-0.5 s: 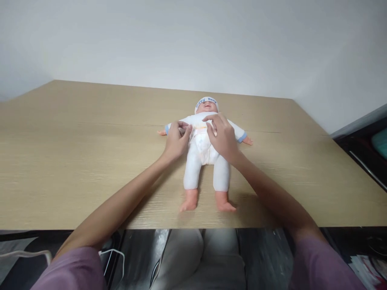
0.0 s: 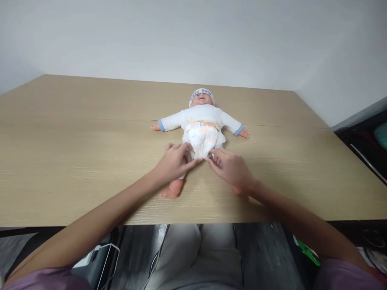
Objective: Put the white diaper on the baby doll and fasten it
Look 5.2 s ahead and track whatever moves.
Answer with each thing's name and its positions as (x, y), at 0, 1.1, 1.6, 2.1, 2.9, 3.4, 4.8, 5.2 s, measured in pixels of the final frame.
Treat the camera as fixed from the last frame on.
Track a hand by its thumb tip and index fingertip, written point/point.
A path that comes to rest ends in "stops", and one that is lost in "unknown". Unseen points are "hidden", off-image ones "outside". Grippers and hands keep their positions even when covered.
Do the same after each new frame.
baby doll in white outfit: (203, 131) (203, 131) (203, 131) (203, 131) (203, 131) (202, 134) outside outside
white diaper with orange print: (203, 140) (203, 140) (202, 141) (202, 143) (201, 143) outside stops
left hand: (201, 161)/(193, 158) (197, 158)/(194, 158) (197, 156)/(187, 145) unknown
right hand: (210, 160)/(211, 159) (205, 161)/(210, 158) (212, 154)/(218, 152) (211, 154)/(212, 156) (214, 153)/(215, 153) (224, 129)/(224, 117) (240, 286)/(217, 270) (214, 256)/(203, 241)

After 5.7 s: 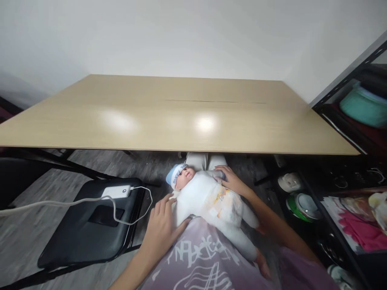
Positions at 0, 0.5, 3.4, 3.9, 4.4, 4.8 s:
baby doll in white outfit: (213, 203) (216, 201) (206, 205) (206, 204) (208, 205) (203, 204)
white diaper with orange print: (227, 207) (228, 207) hidden (217, 178) (223, 181) hidden
left hand: (187, 217)/(178, 201) (227, 201)/(226, 196) (237, 222)/(243, 211) (237, 223)/(244, 211) (237, 224)/(242, 214) (199, 218)/(201, 209)
right hand: (218, 179)/(214, 172) (224, 184)/(224, 189) unknown

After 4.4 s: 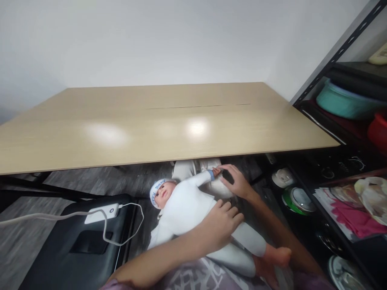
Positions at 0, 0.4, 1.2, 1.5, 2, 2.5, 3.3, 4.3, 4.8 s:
baby doll in white outfit: (203, 216) (197, 216) (209, 171) (201, 158) (195, 140) (193, 118) (191, 105) (189, 99) (189, 99)
white diaper with orange print: (216, 188) hidden hidden hidden hidden hidden hidden hidden (210, 181)
left hand: (235, 233)/(238, 221) (192, 234)/(193, 224) (179, 167)/(181, 157) (173, 152)/(169, 149) (171, 134)/(161, 134) (173, 114)/(164, 115) (169, 105)/(164, 100) (165, 107)/(160, 101) (203, 187)/(204, 189)
right hand: (220, 179)/(217, 168) (192, 185)/(190, 181) (228, 148)/(231, 145) (225, 145)/(228, 142) (216, 130)/(222, 130) (209, 112)/(213, 111) (208, 102)/(213, 100) (208, 103)/(213, 95) (227, 174)/(226, 173)

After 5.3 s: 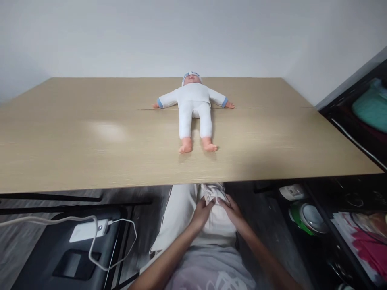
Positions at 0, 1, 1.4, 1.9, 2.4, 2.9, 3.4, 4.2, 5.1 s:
baby doll in white outfit: (194, 101) (194, 101) (194, 101) (194, 101) (193, 102) (197, 96) (193, 91) (190, 99) (190, 98)
white diaper with orange print: (214, 201) (204, 213) (205, 212) (196, 184) (199, 182) (203, 180) (198, 132) (194, 133) (194, 133)
left hand: (220, 196)/(218, 196) (199, 219)/(203, 208) (200, 216)/(203, 202) (169, 147)/(173, 136) (200, 144)/(206, 147) (207, 99)/(206, 87) (202, 87)/(201, 73) (192, 129)/(195, 112) (171, 135)/(184, 133)
right hand: (218, 197)/(220, 195) (219, 199)/(223, 198) (184, 191)/(182, 171) (184, 188)/(180, 164) (184, 187)/(181, 162) (185, 158)/(181, 141) (183, 117)/(185, 107) unknown

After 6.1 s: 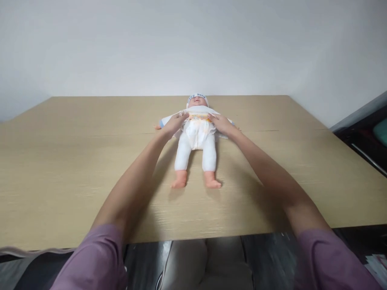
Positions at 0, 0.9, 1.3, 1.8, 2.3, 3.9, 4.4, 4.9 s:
white diaper with orange print: (198, 131) (202, 145) (200, 149) stops
left hand: (192, 114)/(190, 118) (206, 128)/(204, 127) (217, 142)/(215, 133) (218, 144)/(215, 131) (209, 142)/(214, 121) unknown
right hand: (205, 112)/(204, 120) (228, 146)/(232, 145) (226, 146)/(233, 146) (222, 132)/(228, 139) (217, 146)/(214, 134) (182, 146)/(181, 131) (179, 144)/(184, 147) (185, 142)/(195, 141)

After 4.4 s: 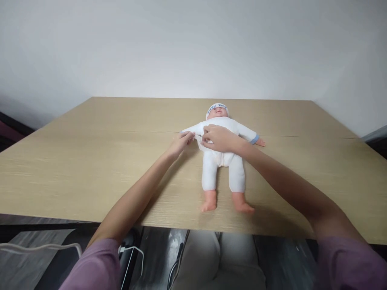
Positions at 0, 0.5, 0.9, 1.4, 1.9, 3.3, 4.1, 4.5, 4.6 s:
left hand: (195, 133)/(190, 142) (212, 132)/(207, 139) (210, 131)/(206, 131) (209, 145)/(209, 142) (218, 164)/(210, 163) (216, 158)/(206, 153) (218, 160)/(213, 159) (213, 156)/(208, 156) (210, 155)/(204, 152)
right hand: (202, 142)/(205, 146) (208, 141)/(218, 141) (213, 135)/(219, 140) (224, 148)/(227, 150) (227, 166)/(229, 166) (231, 161)/(236, 159) (229, 162)/(231, 164) (238, 159)/(236, 158) (242, 156)/(240, 150)

